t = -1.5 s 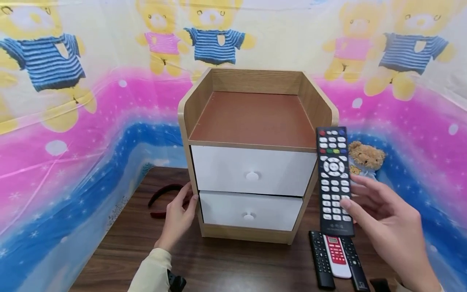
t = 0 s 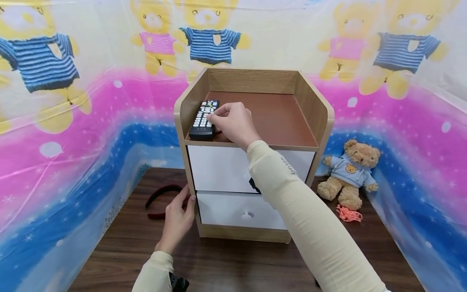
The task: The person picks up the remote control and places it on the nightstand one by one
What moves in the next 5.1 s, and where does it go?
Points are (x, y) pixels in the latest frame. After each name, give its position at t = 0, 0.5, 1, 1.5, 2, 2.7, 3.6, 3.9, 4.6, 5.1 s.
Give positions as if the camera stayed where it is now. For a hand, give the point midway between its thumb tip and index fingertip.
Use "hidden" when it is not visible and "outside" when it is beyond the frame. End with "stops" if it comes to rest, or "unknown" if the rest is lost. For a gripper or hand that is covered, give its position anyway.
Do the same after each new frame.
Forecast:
short black remote with green button: (349, 259) (349, 259) (349, 259) (349, 259) (351, 260) (351, 260) (353, 221) (354, 202) (285, 138) (237, 115)
right hand: (206, 119) (225, 117) (296, 171) (330, 231) (348, 259) (349, 259) (349, 222) (351, 204) (285, 145) (236, 118)

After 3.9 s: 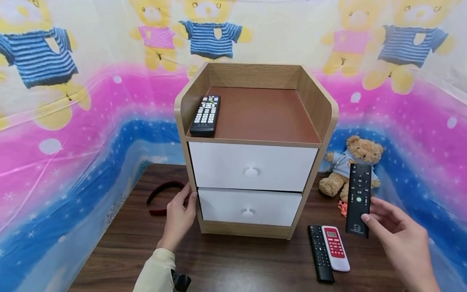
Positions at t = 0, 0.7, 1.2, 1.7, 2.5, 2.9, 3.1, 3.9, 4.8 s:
short black remote with green button: (359, 200) (290, 135) (239, 111) (230, 114) stops
right hand: (355, 201) (289, 142) (238, 114) (227, 117) (229, 119) (256, 128) (284, 148) (328, 236) (330, 241)

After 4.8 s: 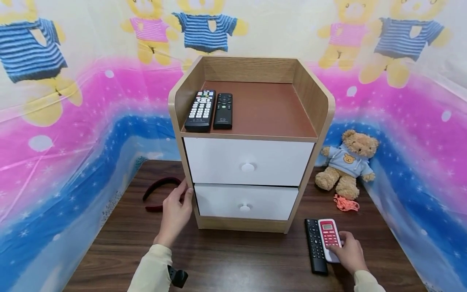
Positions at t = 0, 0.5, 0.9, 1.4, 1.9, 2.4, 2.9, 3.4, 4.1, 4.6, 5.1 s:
red and white remote: (331, 240) (331, 240) (333, 227) (324, 216) (289, 170) (263, 103) (247, 107) (249, 109) stops
right hand: (326, 234) (327, 232) (330, 221) (323, 210) (292, 169) (265, 101) (249, 103) (251, 109) (261, 107) (302, 154) (313, 219)

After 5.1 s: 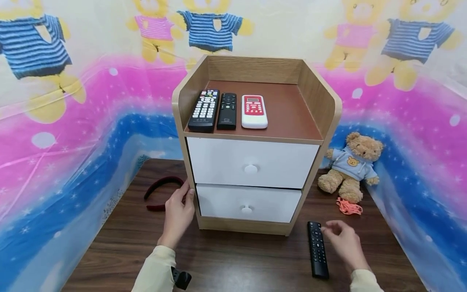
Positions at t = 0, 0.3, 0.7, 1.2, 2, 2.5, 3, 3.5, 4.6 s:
long black remote: (317, 248) (317, 248) (317, 248) (316, 248) (324, 225) (342, 197) (315, 135) (283, 104) (280, 114)
right hand: (315, 222) (312, 237) (313, 241) (311, 242) (320, 219) (338, 194) (307, 131) (280, 101) (280, 112)

